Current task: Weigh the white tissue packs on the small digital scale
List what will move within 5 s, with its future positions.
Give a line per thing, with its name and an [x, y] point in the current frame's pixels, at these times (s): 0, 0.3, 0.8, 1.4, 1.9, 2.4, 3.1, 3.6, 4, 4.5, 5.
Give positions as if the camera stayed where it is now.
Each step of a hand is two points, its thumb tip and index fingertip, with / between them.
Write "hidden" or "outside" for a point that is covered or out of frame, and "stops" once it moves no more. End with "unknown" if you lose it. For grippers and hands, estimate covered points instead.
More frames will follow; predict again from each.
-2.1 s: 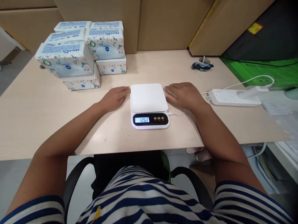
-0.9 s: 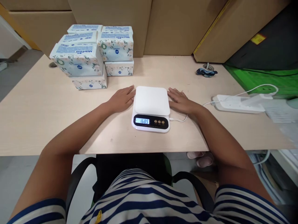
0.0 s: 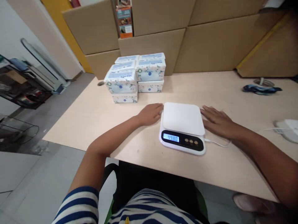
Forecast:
left hand: [158, 114]/[163, 107] [159, 114]/[163, 108] [158, 113]/[164, 106] [159, 112]/[164, 105] [159, 112]/[165, 105] [159, 112]/[166, 105] [159, 112]/[166, 106] [159, 112]/[166, 106] [159, 112]/[166, 105] [160, 112]/[164, 105] [156, 109]/[154, 98]
right hand: [196, 117]/[194, 109] [194, 119]/[194, 110] [194, 117]/[193, 109] [195, 117]/[194, 108] [194, 117]/[195, 107] [195, 117]/[196, 108] [196, 117]/[196, 107] [195, 116]/[196, 108] [196, 116]/[196, 107] [196, 116]/[196, 108] [197, 96]/[191, 87]

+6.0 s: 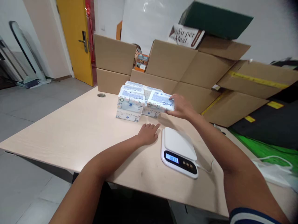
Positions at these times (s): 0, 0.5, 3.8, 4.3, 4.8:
white floral tissue pack: [161, 101] [191, 139] [194, 138] [190, 129] [194, 112]
right hand: [163, 113]/[167, 101] [197, 153]/[198, 131] [224, 154]/[231, 132] [189, 135]/[192, 120] [186, 116]/[187, 108]

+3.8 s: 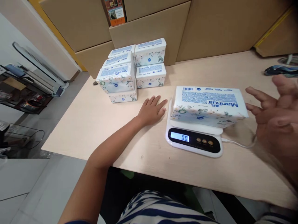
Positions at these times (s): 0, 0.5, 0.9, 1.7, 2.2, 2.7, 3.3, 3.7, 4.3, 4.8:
white floral tissue pack: [209, 106] [204, 91] [223, 54] [221, 51] [220, 52] [227, 49] stops
right hand: [264, 125]/[297, 77] [204, 101]/[213, 75] [210, 67]/[212, 52] [220, 53]/[220, 49] [221, 52]/[217, 49] [194, 51]/[190, 44] [146, 88]/[145, 75] stops

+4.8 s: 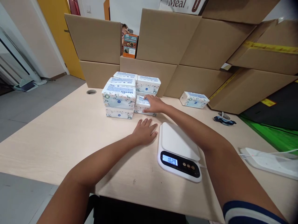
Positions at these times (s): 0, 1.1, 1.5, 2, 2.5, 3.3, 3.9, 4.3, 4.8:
white floral tissue pack: [146, 105] [165, 103] [200, 132] [204, 125] [186, 130] [192, 129] stops
left hand: [157, 132]/[156, 124] [157, 130]/[155, 122] [158, 129]/[156, 121] [157, 129]/[156, 121] [156, 129]/[155, 121] [162, 130]/[158, 131] [161, 129]/[160, 127] [161, 129]/[161, 127] unknown
right hand: [143, 112]/[143, 100] [161, 118]/[161, 91] [193, 134]/[187, 114] [211, 125]/[198, 105] [181, 138]/[183, 108] [210, 147]/[203, 123] [197, 144]/[201, 125] [197, 143]/[212, 120] [204, 146]/[219, 123]

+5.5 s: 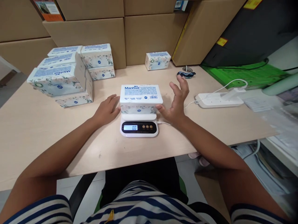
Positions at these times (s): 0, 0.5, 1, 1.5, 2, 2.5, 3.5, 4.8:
white floral tissue pack: [141, 99] [150, 81] [159, 69] [169, 71] [163, 69] stops
white floral tissue pack: [56, 81] [56, 81] [56, 81] [56, 81] [63, 91] [67, 82] [138, 100] [138, 99]
left hand: [120, 108]/[120, 98] [117, 107]/[120, 101] [118, 109]/[122, 102] [121, 112]/[125, 105] [123, 114]/[125, 108] [122, 114]/[125, 108] [121, 115]/[127, 103] [124, 111]/[131, 104]
right hand: [151, 104]/[162, 80] [153, 84]/[145, 75] [151, 77]/[159, 68] [144, 77]/[157, 68] [64, 97]/[63, 81] [79, 101]/[69, 71] [151, 102]/[140, 102] [174, 78]/[151, 71]

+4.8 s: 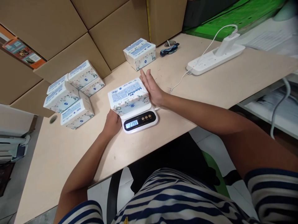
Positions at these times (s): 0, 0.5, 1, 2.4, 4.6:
white floral tissue pack: [129, 98] [130, 97] [133, 95] [136, 94] [132, 97]
left hand: [122, 113]/[126, 105] [101, 100]/[115, 93] [101, 98]/[122, 87] [108, 94]/[122, 87] [105, 98]/[115, 90]
right hand: [147, 66]/[130, 67] [149, 67]/[136, 68] [127, 91]/[128, 74] [151, 69]/[141, 71] [134, 106]/[125, 72]

